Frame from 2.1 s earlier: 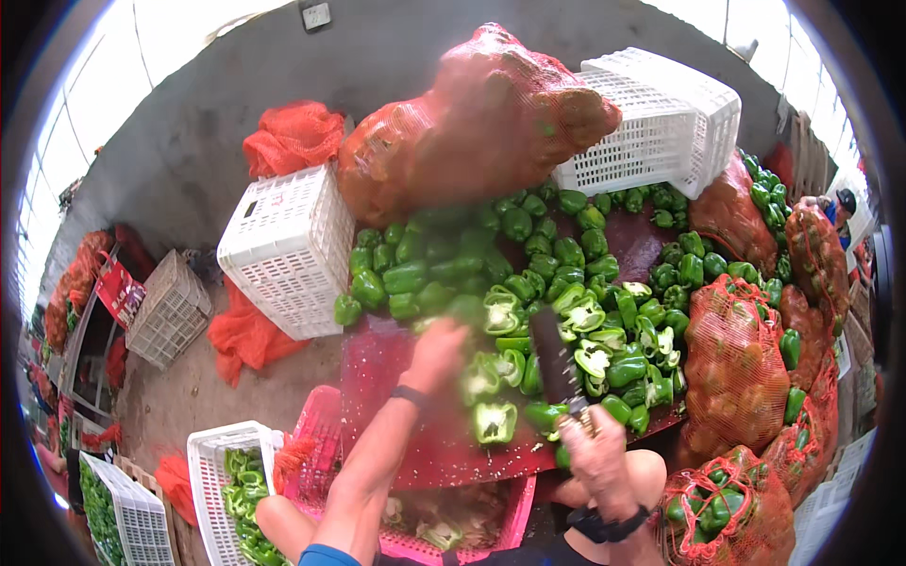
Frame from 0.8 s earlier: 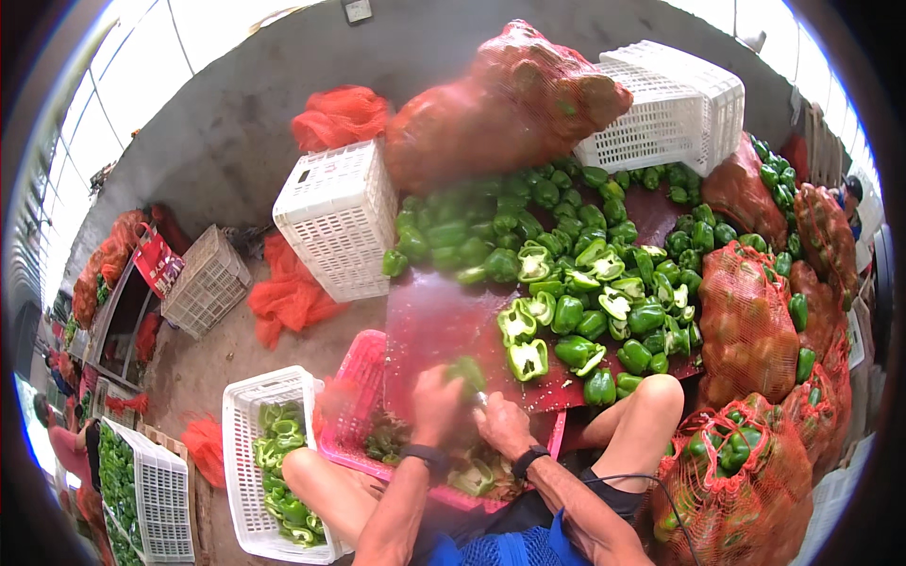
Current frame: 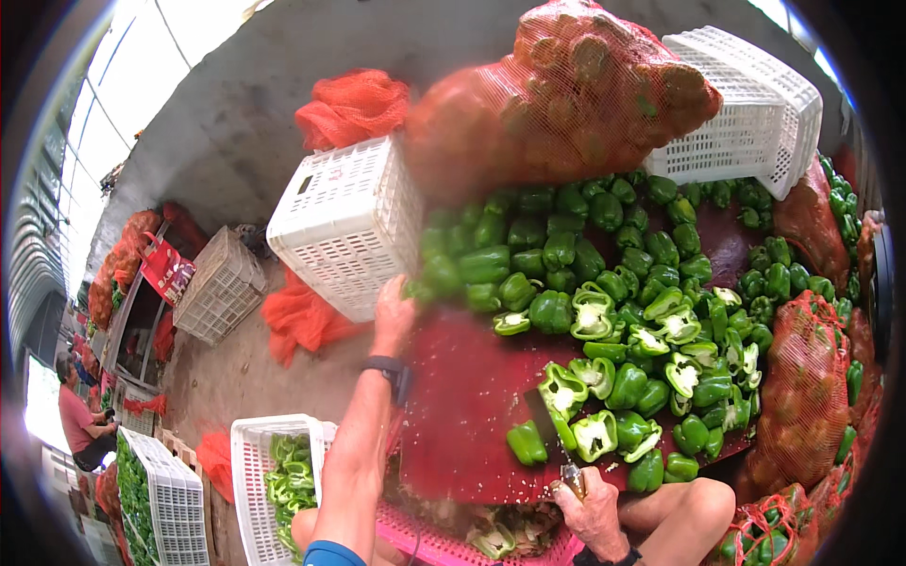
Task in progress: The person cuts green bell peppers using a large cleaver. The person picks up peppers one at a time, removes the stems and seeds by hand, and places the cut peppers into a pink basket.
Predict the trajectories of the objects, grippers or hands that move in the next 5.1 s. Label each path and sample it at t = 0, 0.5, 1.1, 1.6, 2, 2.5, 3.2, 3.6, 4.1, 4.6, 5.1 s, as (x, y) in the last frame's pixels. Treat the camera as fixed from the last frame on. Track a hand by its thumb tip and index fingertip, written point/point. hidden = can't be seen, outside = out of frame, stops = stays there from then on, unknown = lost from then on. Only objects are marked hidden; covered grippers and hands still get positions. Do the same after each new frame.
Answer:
cleaver: (549, 432) (529, 438) (524, 443) (530, 434) (550, 434) (560, 425) (483, 460) (480, 454) (545, 437) (596, 390) (608, 372)
green bell pepper: (527, 443) (527, 443) (527, 443) (527, 443) (527, 443) (527, 443) (527, 443) (527, 443) (511, 422) (522, 439) (558, 422)
small green bell pepper: (418, 290) (439, 361) (462, 429) (455, 465) (455, 465) (455, 465) (449, 445) (461, 443) (525, 392) stops
left hand: (411, 290)/(402, 272) (448, 373)/(438, 347) (471, 424)/(463, 411) (386, 437)/(397, 422) outside (447, 502)/(461, 473) (438, 427)/(434, 418) (450, 439)/(447, 430) (500, 415)/(491, 403) (516, 429)/(510, 417) (544, 396)/(542, 384)
right hand: (559, 486)/(576, 484) (542, 485)/(560, 480) (537, 486)/(551, 481) (537, 488)/(540, 484) (551, 475)/(567, 474) (563, 467)/(574, 462) (492, 489)/(510, 485) (475, 469)/(484, 471) (558, 467)/(578, 466) (600, 429)/(614, 433) (611, 425)/(617, 431)

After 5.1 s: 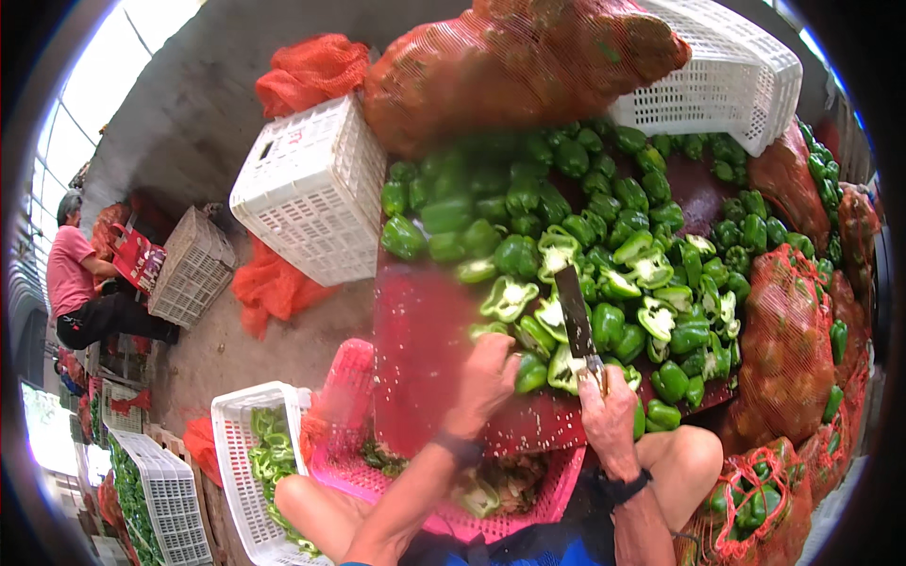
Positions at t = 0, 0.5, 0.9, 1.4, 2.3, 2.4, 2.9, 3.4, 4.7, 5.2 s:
cleaver: (576, 318) (545, 338) (529, 347) (534, 370) (475, 406) (472, 410) (468, 380) (463, 383) (540, 361) (511, 428)
large green bell pepper: (447, 246) (447, 246) (446, 225) (443, 240) (431, 378) (434, 377) (436, 368) (437, 375) (471, 338) (466, 339)
left hand: (512, 346)/(509, 334) (453, 225)/(452, 190) (459, 254)/(453, 225) (445, 241)/(441, 210) (428, 373)/(404, 345) (426, 372)/(404, 346) (429, 372)/(410, 345) (424, 373)/(413, 351) (466, 359)/(455, 338) (465, 392)/(457, 388)
right hand: (583, 374)/(591, 380) (561, 401)/(574, 399) (545, 400)/(560, 399) (537, 404)/(554, 402) (499, 444)/(505, 434) (490, 442)/(502, 435) (482, 415)/(494, 409) (458, 404)/(468, 407) (539, 408)/(551, 409) (528, 467)/(524, 459)

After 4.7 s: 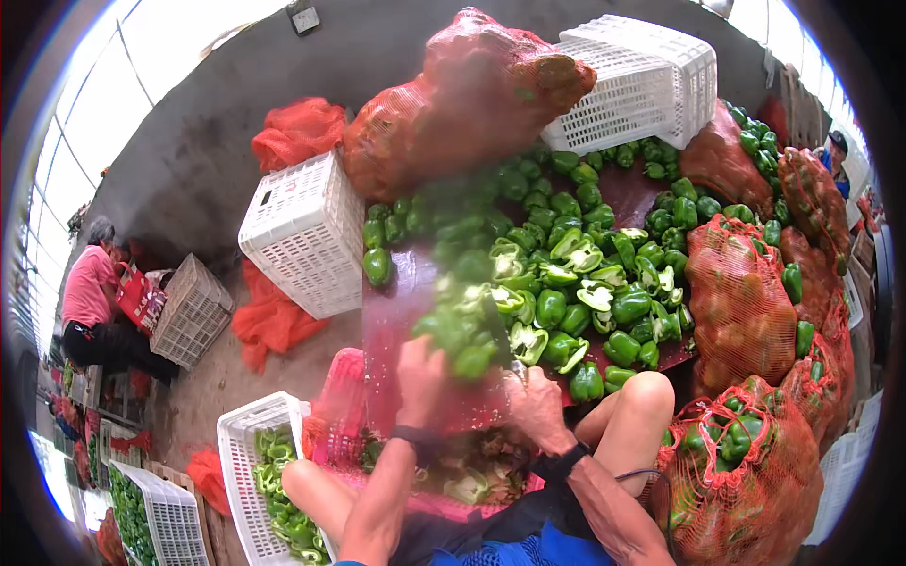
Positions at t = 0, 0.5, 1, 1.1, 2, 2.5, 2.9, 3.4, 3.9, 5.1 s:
cleaver: (500, 337) (485, 400) (479, 393) (474, 391) (467, 392) (514, 287) (508, 272) (482, 295) (452, 408) (426, 403)
small green bell pepper: (473, 362) (451, 387) (444, 381) (438, 380) (431, 384) (469, 356) stops
green bell pepper: (378, 266) (378, 266) (378, 266) (378, 266) (378, 266) (378, 266) (379, 270) (386, 326) (420, 407) (425, 393)
left hand: (442, 347)/(431, 331) (443, 374)/(437, 372) (448, 386)/(441, 373) (444, 386)/(437, 374) (435, 388)/(426, 381) (464, 359)/(452, 352) (371, 270)/(363, 253) (386, 324)/(377, 305) (405, 413)/(397, 401) (412, 396)/(405, 391)
right hand: (504, 375)/(516, 379) (505, 434)/(502, 428) (507, 434)/(505, 426) (500, 430)/(503, 421) (482, 407)/(500, 399) (529, 324)/(542, 325) (532, 316)/(545, 321) (511, 335)/(522, 333) (468, 436)/(485, 428) (447, 428)/(467, 420)

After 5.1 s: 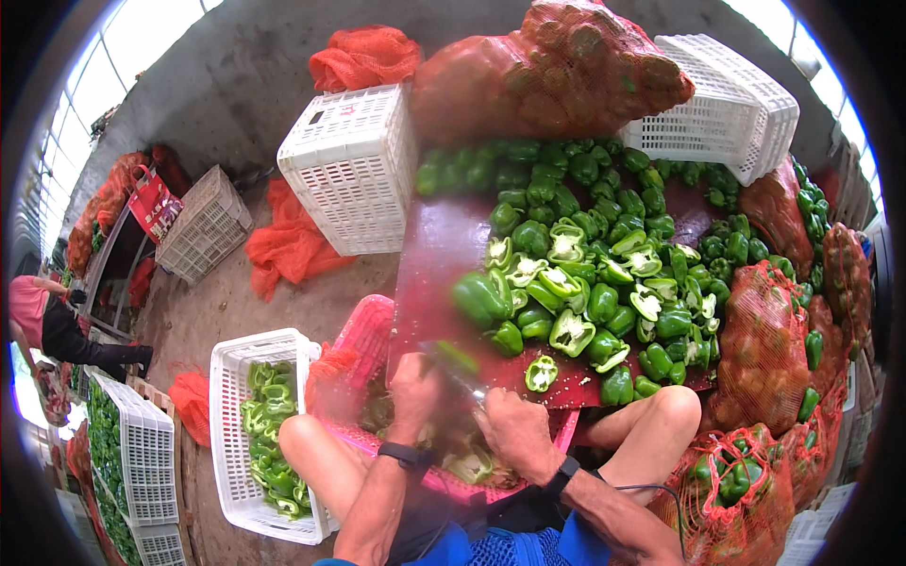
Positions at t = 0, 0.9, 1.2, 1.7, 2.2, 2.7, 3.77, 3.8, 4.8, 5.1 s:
cleaver: (456, 374) (497, 390) (494, 372) (504, 373) (497, 394) hidden (623, 230) (625, 229) (594, 238) (595, 237)
green bell pepper: (450, 361) (444, 367) (450, 368) (446, 379) (461, 371) (466, 357) hidden hidden hidden hidden
green bell pepper: (505, 218) (505, 218) (505, 218) (505, 218) (505, 218) (505, 218) (505, 218) (505, 218) (533, 246) (532, 239)
left hand: (436, 362)/(429, 354) (428, 380)/(416, 366) (443, 361)/(419, 352) (431, 365)/(422, 367) (452, 366)/(435, 362) (453, 364)/(433, 362) (500, 277)/(495, 264) (505, 268)/(502, 254) (529, 252)/(535, 222) (529, 243)/(530, 218)
right hand: (473, 405)/(495, 400) (508, 418)/(528, 416) (503, 389)/(522, 388) (535, 420)/(538, 414) (508, 422)/(517, 416) (470, 389)/(485, 387) (632, 279)/(633, 301) (633, 279)/(634, 302) (605, 291)/(613, 298) (606, 290)/(614, 298)

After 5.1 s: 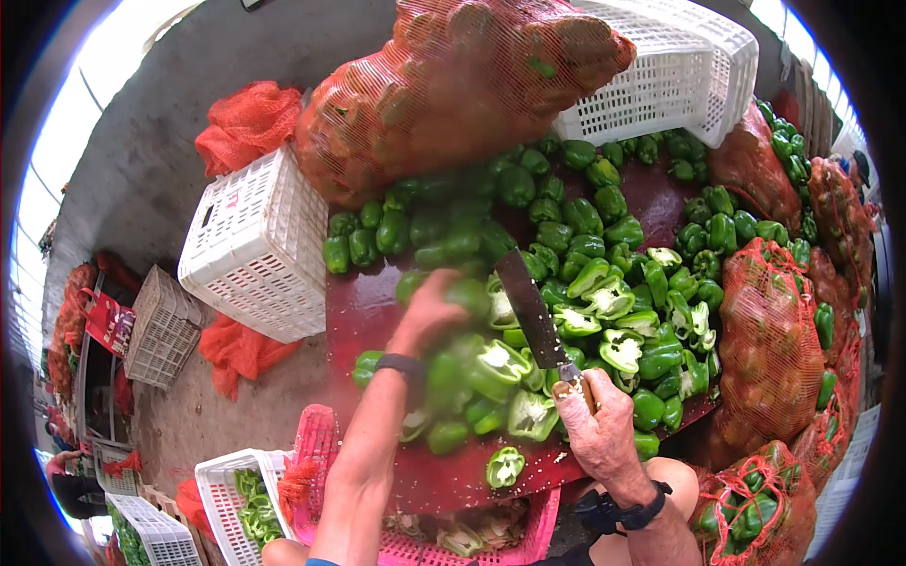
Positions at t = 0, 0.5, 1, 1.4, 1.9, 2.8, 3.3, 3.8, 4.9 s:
cleaver: (532, 311) (477, 375) (449, 524) (456, 516) (433, 500) (462, 501) (449, 494) (458, 516) (456, 513)
green bell pepper: (467, 299) (380, 432) (397, 502) (402, 496) (405, 495) (378, 497) (399, 498) (400, 512) (409, 503)
left hand: (463, 308)/(460, 272) (396, 449)/(370, 389) (415, 497)/(383, 471) (431, 490)/(388, 464) (422, 490)/(386, 467) (391, 493)/(352, 467) (416, 490)/(401, 471) (421, 503)/(386, 478) (428, 500)/(412, 484)
right hand: (557, 386)/(571, 386) (513, 426)/(531, 427) (465, 540)/(483, 531) (468, 534)/(489, 525) (436, 515)/(459, 507) (486, 522)/(508, 512) (487, 533)/(490, 527) (490, 544)/(484, 538) (468, 534)/(491, 525)

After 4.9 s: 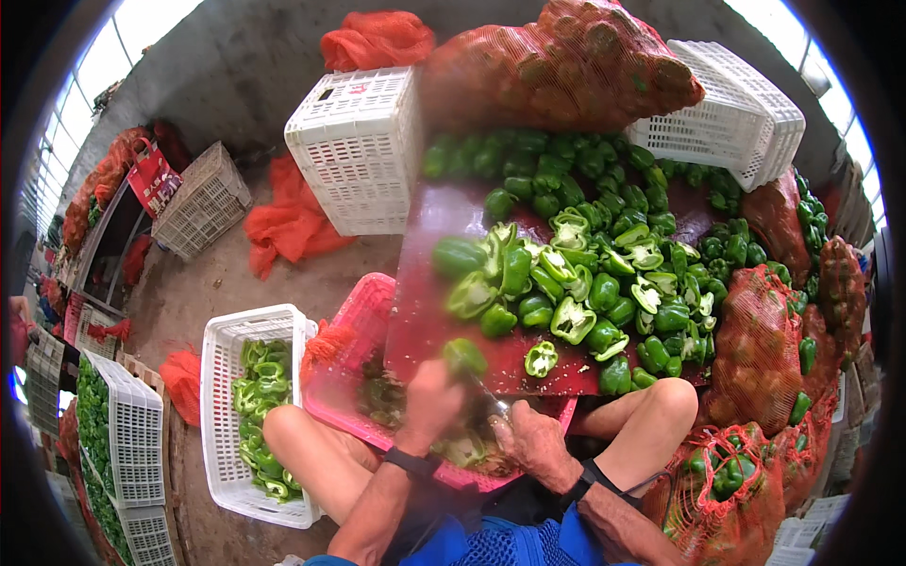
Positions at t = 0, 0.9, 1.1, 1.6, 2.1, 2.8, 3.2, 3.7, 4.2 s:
cleaver: (487, 396) (547, 331) (571, 270) (640, 200) (659, 201) (647, 201) (618, 208) (479, 350) (468, 385)
green bell pepper: (463, 359) (510, 331) (536, 323) hidden hidden hidden hidden hidden hidden
green bell pepper: hidden hidden hidden hidden (567, 190) (563, 195) (505, 193) (438, 349) (429, 352)
left hand: (463, 379)/(454, 359) (500, 338)/(491, 323) (511, 326)/(511, 313) (552, 228)/(540, 209) (556, 204)/(560, 183) (557, 205)/(554, 186) (503, 187)/(502, 178) (427, 336)/(420, 333) (419, 352)/(411, 341)
right hand: (493, 419)/(515, 417) (547, 350)/(563, 350) (579, 310)/(591, 316) (646, 247)/(646, 261) (666, 249)/(662, 264) (658, 253)/(656, 273) (630, 254)/(632, 272) (501, 388)/(507, 384) (481, 409)/(492, 405)

